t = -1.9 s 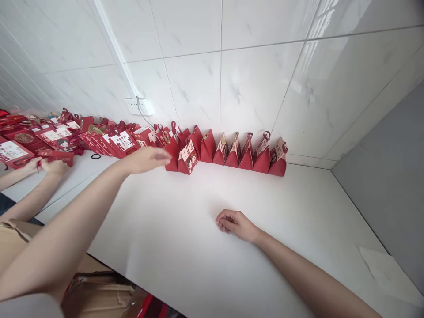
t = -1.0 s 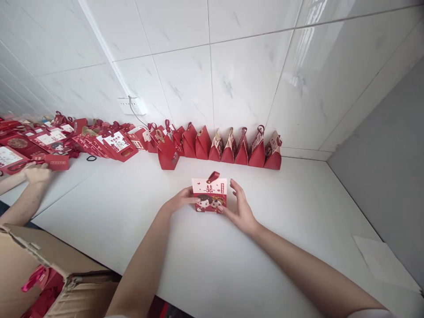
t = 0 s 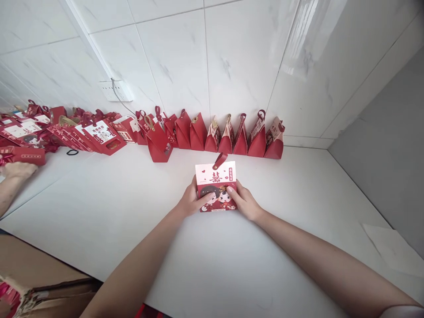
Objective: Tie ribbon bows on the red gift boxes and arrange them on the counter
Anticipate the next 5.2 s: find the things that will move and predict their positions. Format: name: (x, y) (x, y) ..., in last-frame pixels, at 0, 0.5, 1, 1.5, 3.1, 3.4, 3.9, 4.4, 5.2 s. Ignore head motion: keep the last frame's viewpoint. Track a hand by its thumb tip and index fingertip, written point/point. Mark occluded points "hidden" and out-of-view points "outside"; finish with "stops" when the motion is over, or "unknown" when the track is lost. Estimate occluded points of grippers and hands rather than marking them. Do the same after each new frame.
red and white cartoon couple gift box: (216, 186) (215, 197) (215, 200) (216, 199) (213, 177) (210, 178) (203, 186) (205, 177) (207, 171)
left hand: (213, 193)/(209, 178) (214, 187)/(211, 184) (217, 190)/(210, 185) (216, 188)/(210, 188) (205, 180)/(208, 179) (203, 186)/(209, 181) (194, 205)/(200, 187) (197, 194)/(199, 188) (203, 185)/(200, 179)
right hand: (227, 187)/(223, 183) (232, 194)/(231, 180) (226, 174)/(225, 177) (221, 176)/(210, 177) unknown

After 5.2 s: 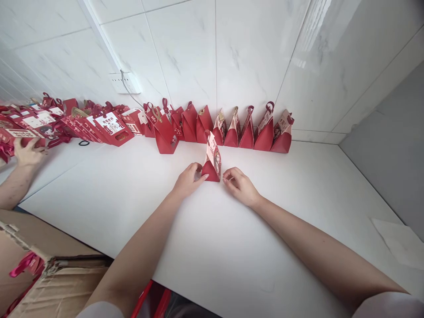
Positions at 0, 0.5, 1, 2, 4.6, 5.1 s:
red and white cartoon couple gift box: (212, 161) (216, 163) (216, 163) (221, 164) (213, 172) (212, 171)
left hand: (207, 175)/(204, 169) (213, 181)/(208, 185) (210, 184)/(210, 187) (216, 182)/(211, 178) unknown
right hand: (225, 180)/(224, 180) (227, 177)/(228, 181) (227, 179)/(228, 182) (232, 175)/(235, 171) (229, 172)/(229, 177) (229, 172)/(227, 178)

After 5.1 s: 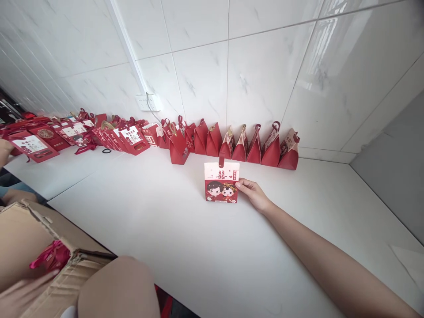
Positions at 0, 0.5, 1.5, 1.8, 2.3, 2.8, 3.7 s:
right hand: (237, 184)/(235, 189) (237, 183)/(234, 189) (238, 182)/(232, 188) (232, 187)/(233, 189) (229, 196)/(229, 184) (227, 195)/(230, 178) (228, 192)/(224, 182)

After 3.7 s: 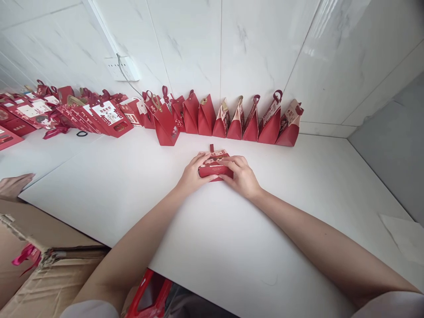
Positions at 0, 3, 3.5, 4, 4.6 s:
left hand: (216, 176)/(213, 154) (209, 179)/(209, 158) (208, 177)/(209, 157) (208, 178)/(208, 157) (209, 181)/(209, 159)

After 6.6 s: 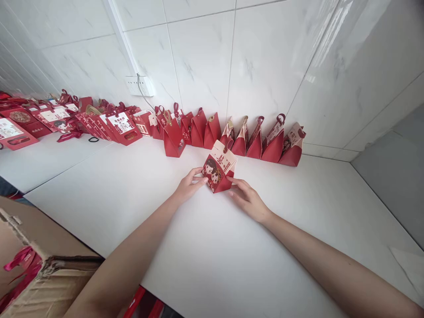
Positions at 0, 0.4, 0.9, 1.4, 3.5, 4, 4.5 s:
red and white cartoon couple gift box: (220, 168) (222, 168) (206, 156) (229, 186) (206, 137) stops
red window gift box with gold handle: (174, 139) (174, 139) (174, 139) (174, 139) hidden (221, 166) (228, 174)
left hand: (209, 180)/(205, 170) (216, 191)/(201, 162) (185, 162)/(210, 169) (212, 190)/(212, 182) unknown
right hand: (231, 193)/(227, 179) (233, 194)/(232, 176) (238, 186)/(240, 176) (236, 189)/(235, 184) (235, 186)/(231, 190) (235, 199)/(238, 171) (256, 182)/(257, 162)

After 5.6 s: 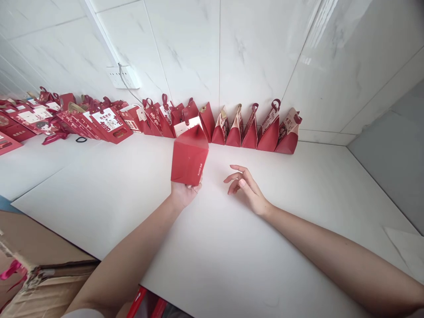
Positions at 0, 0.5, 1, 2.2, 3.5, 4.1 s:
red window gift box with gold handle: (189, 157) (222, 177) (229, 184) (222, 190) (220, 173) (219, 167)
right hand: (239, 179)/(231, 168) (243, 174)/(234, 170) (244, 175)/(233, 167) (240, 180)/(224, 155) (229, 183)/(227, 166) (233, 184)/(225, 162)

